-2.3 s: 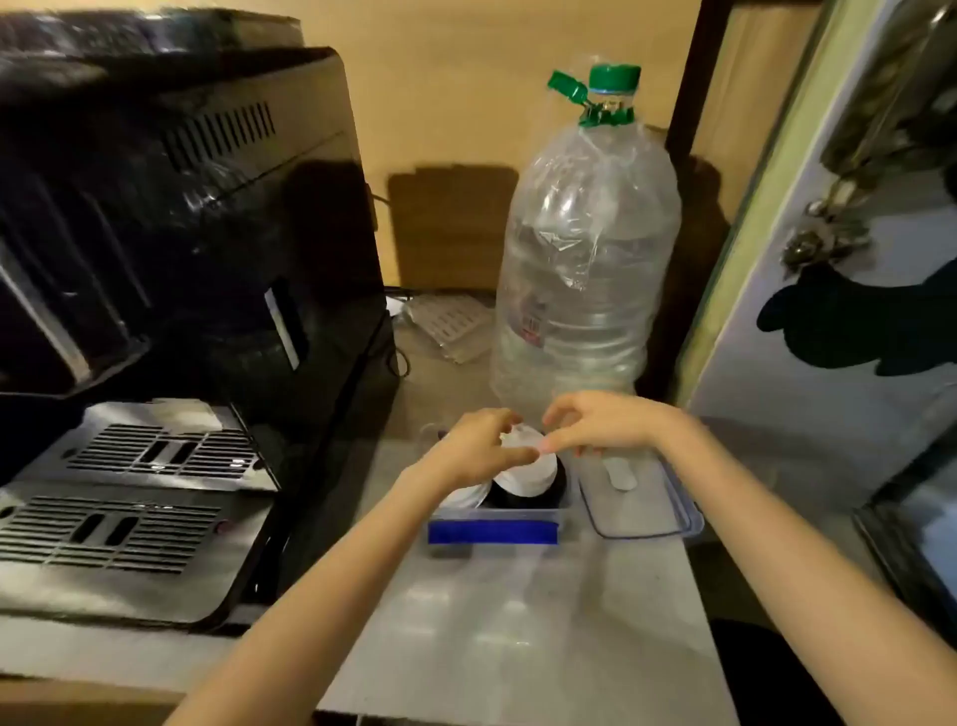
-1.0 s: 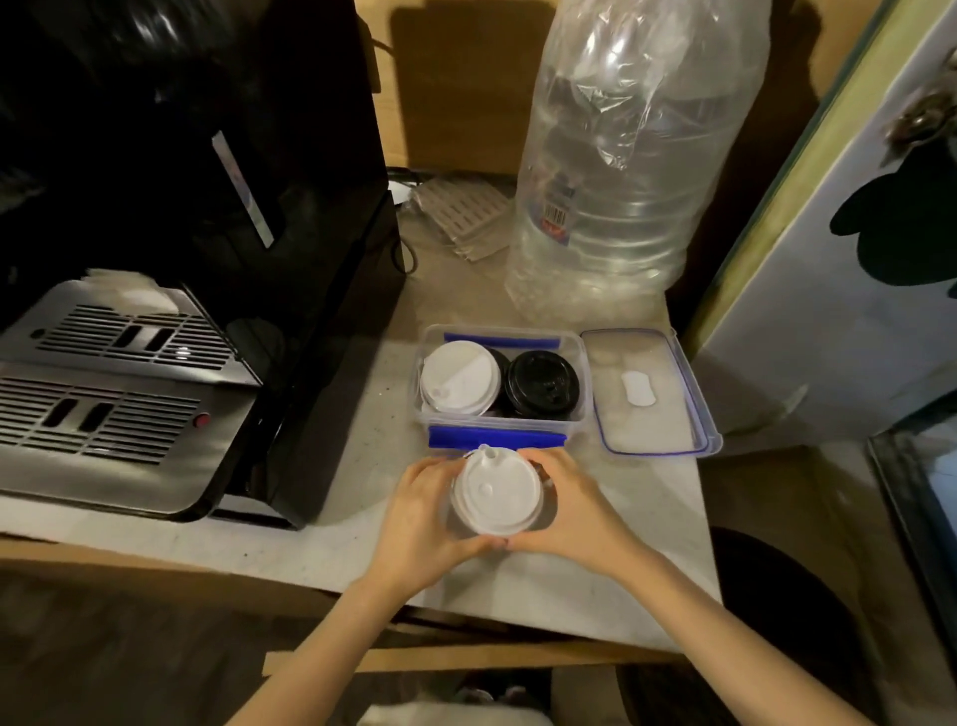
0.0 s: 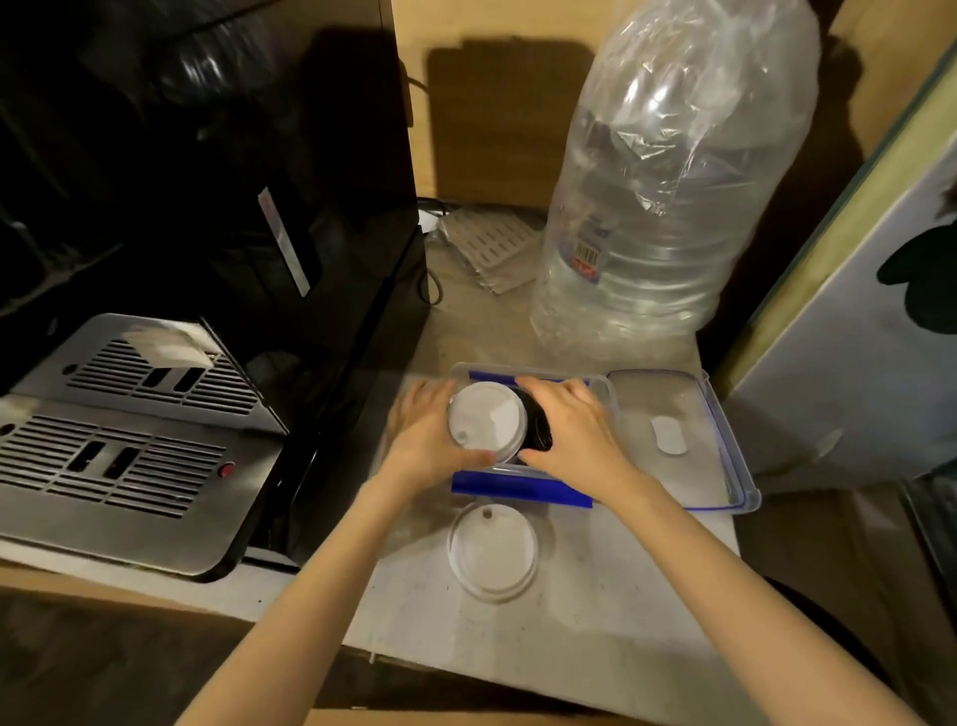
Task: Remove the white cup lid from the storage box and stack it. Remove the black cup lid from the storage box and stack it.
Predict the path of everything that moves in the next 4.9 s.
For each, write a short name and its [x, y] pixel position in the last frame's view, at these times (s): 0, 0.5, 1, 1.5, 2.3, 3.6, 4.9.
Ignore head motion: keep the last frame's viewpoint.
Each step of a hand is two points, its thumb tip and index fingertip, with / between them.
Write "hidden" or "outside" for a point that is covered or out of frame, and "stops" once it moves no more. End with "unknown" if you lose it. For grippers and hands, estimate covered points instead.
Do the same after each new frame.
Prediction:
white cup lid: [487, 421] [484, 413] [490, 411] [497, 543] stops
black cup lid: [535, 424] [535, 424] [535, 424] [535, 424] [535, 424] [562, 418] [635, 583]
left hand: [499, 448]/[458, 372] [498, 443]/[474, 373] [512, 448]/[479, 355] [519, 575]/[489, 482] [509, 600]/[478, 494] [501, 449]/[493, 371] [654, 646]/[590, 511]
right hand: [516, 449]/[517, 381] [498, 447]/[502, 383] [507, 458]/[514, 366] [497, 585]/[508, 492] [492, 583]/[502, 489] [546, 460]/[566, 380] [609, 623]/[643, 507]

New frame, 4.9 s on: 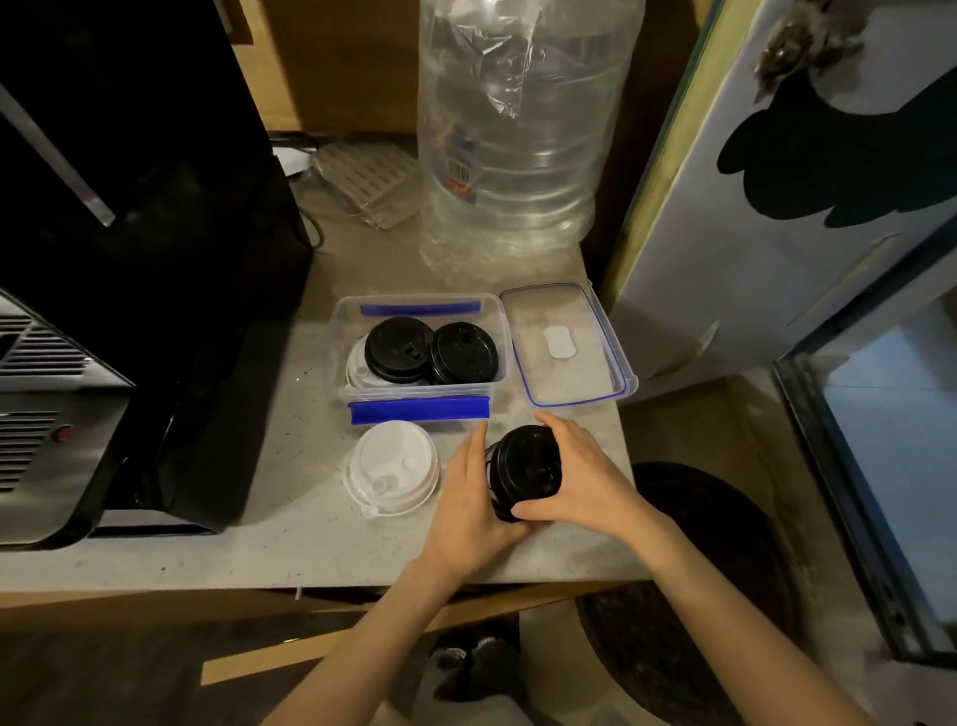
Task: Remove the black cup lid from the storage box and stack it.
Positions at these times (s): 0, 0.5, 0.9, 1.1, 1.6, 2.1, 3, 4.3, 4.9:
black cup lid: [399, 349] [399, 349] [399, 349] [408, 339] [409, 338] [453, 347] hidden hidden hidden
black cup lid: [464, 353] [464, 353] [464, 353] [461, 350] [448, 348] [509, 310] [519, 462] [522, 463] [496, 365]
left hand: [549, 519]/[485, 417] [534, 521]/[488, 425] [485, 418]/[476, 374] [423, 347]/[410, 309] [427, 366]/[399, 307] [480, 388]/[447, 301] [553, 510]/[497, 402] [542, 502]/[503, 425] [513, 413]/[475, 330]
right hand: [509, 509]/[534, 404] [498, 518]/[510, 413] [502, 379]/[516, 326] [462, 350]/[470, 297] [432, 372]/[450, 294] [480, 317]/[509, 261] [501, 502]/[514, 408] [532, 452]/[535, 418] [509, 351]/[510, 319]

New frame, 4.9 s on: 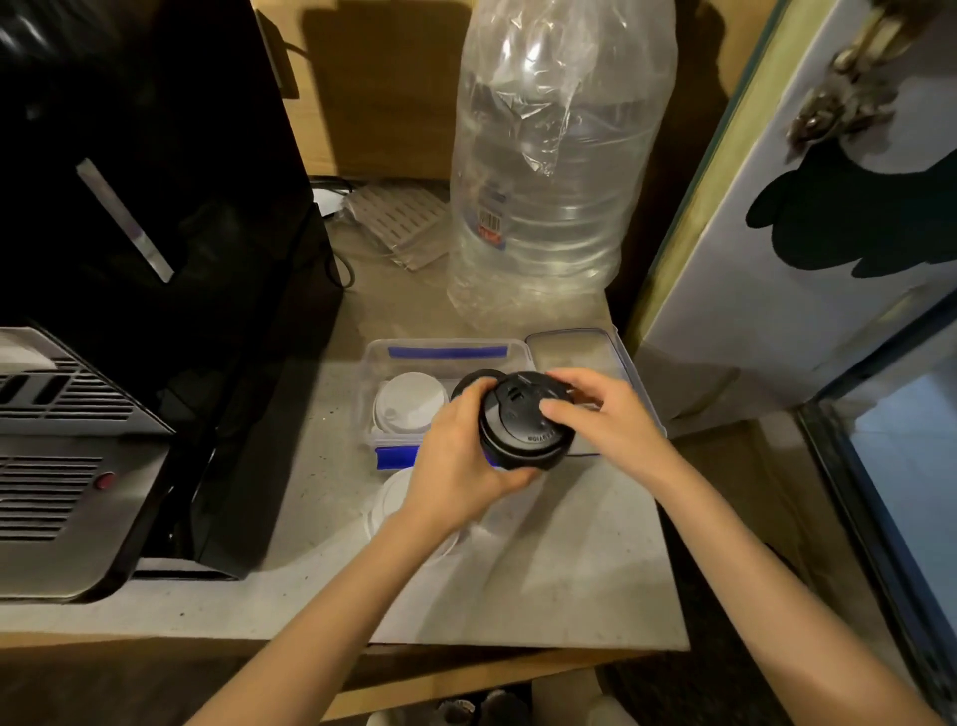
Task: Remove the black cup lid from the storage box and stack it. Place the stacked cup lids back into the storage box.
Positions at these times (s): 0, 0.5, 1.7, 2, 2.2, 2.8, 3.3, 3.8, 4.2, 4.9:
white cup lid: [401, 506] [401, 506] [411, 509] [415, 516] [419, 518] [400, 404] [417, 376] [413, 385] [412, 394] [409, 397]
black cup lid: [526, 418] [485, 373] [488, 385] stops
left hand: [545, 470]/[507, 382] [495, 410]/[468, 342] [451, 550]/[396, 460] [448, 555]/[405, 482] [450, 551]/[408, 487] [422, 459]/[373, 376] [439, 416]/[403, 349] [435, 406]/[392, 348] [430, 411]/[392, 355] [402, 432]/[387, 381]
right hand: [540, 405]/[541, 370] [492, 357]/[495, 333] [469, 479]/[473, 448] [425, 576]/[429, 473] [418, 562]/[432, 475] [416, 456]/[421, 359] [423, 418]/[422, 359] [422, 429]/[424, 365] [413, 430]/[416, 370] [420, 429]/[411, 359]

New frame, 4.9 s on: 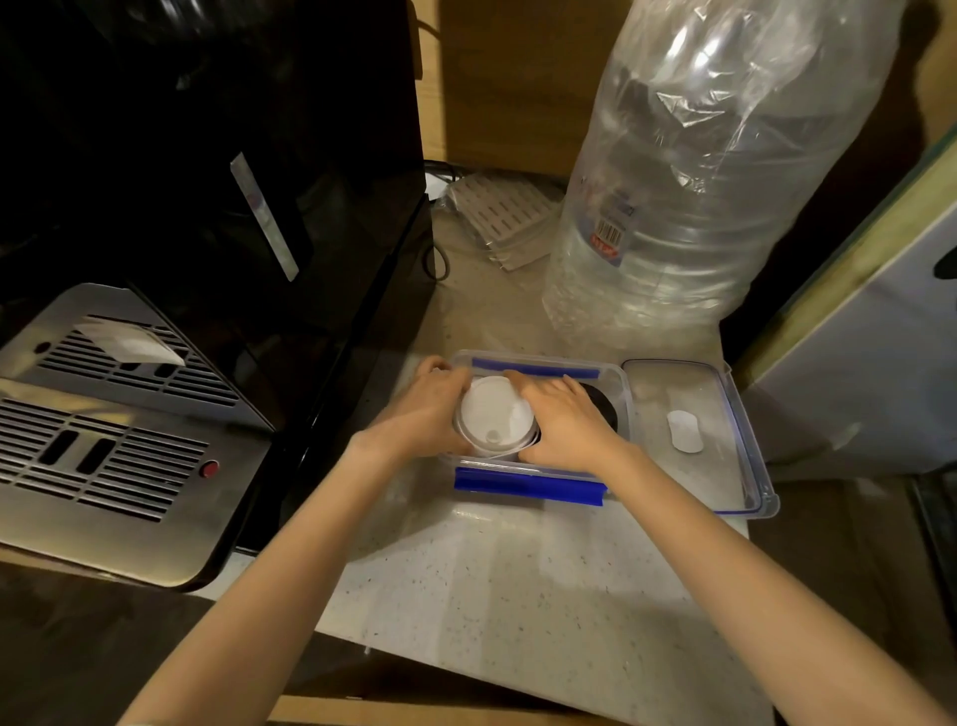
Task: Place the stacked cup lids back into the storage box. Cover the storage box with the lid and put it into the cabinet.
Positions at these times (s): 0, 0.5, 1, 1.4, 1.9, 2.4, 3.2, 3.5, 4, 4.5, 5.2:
white cup lid: [495, 413] [498, 411] [503, 415] [512, 438] stops
clear box lid with blue rim: [695, 436] [695, 436] [695, 436] [695, 436] [695, 423] [682, 357] [534, 401] [540, 415] [556, 443] stops
left hand: [483, 450]/[475, 392] [501, 436]/[482, 359] [514, 426]/[490, 356] [709, 502]/[707, 476] [704, 505]/[730, 481] [590, 343]/[601, 327] [449, 378]/[445, 372] [463, 394]/[442, 372] [484, 393]/[455, 381] [518, 379]/[498, 380] [513, 374]/[494, 352]
right hand: [501, 448]/[501, 371] [513, 446]/[512, 353] [611, 399]/[604, 363] [772, 451]/[794, 437] [779, 470]/[766, 467] [756, 350]/[784, 325] [623, 400]/[628, 382] [628, 408]/[634, 381] [627, 403]/[651, 386] [602, 388]/[615, 380] [603, 388]/[607, 377]

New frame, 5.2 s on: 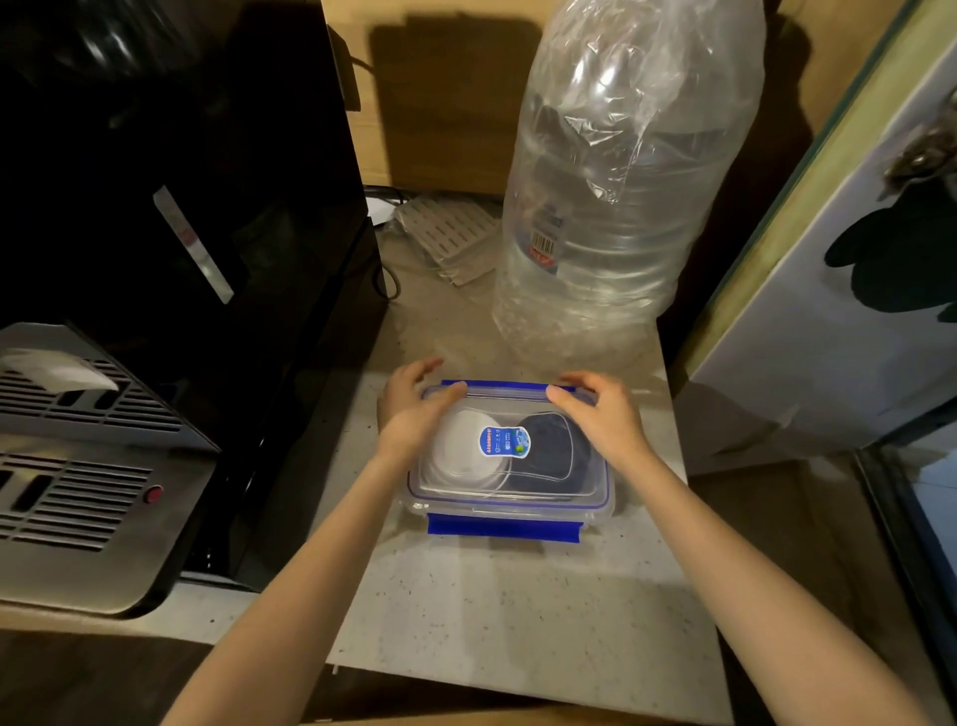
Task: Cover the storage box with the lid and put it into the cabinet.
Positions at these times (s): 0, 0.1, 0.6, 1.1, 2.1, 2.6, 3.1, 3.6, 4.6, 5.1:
white cup lid: [468, 448] [468, 448] [468, 448] [468, 448] [468, 448] [474, 433] outside hidden hidden hidden
black cup lid: [547, 449] [547, 449] [547, 449] [547, 449] [547, 449] [566, 424] outside hidden hidden hidden
clear storage box with blue clips: [507, 469] [507, 469] [507, 469] [507, 469] [510, 476] [522, 443] outside hidden hidden hidden
clear box lid with blue rim: [507, 445] [507, 445] [507, 445] [507, 445] [508, 443] [518, 414] outside hidden hidden hidden
left hand: [462, 381]/[444, 362] [473, 397]/[463, 371] [479, 565]/[482, 484] [454, 559]/[481, 485] [427, 440]/[406, 411] [430, 417]/[427, 430] outside/[631, 18] unknown
right hand: [549, 388]/[553, 378] [559, 387]/[569, 367] [536, 551]/[544, 487] [544, 548]/[540, 480] [599, 451]/[614, 427] [612, 423]/[622, 414] outside unknown

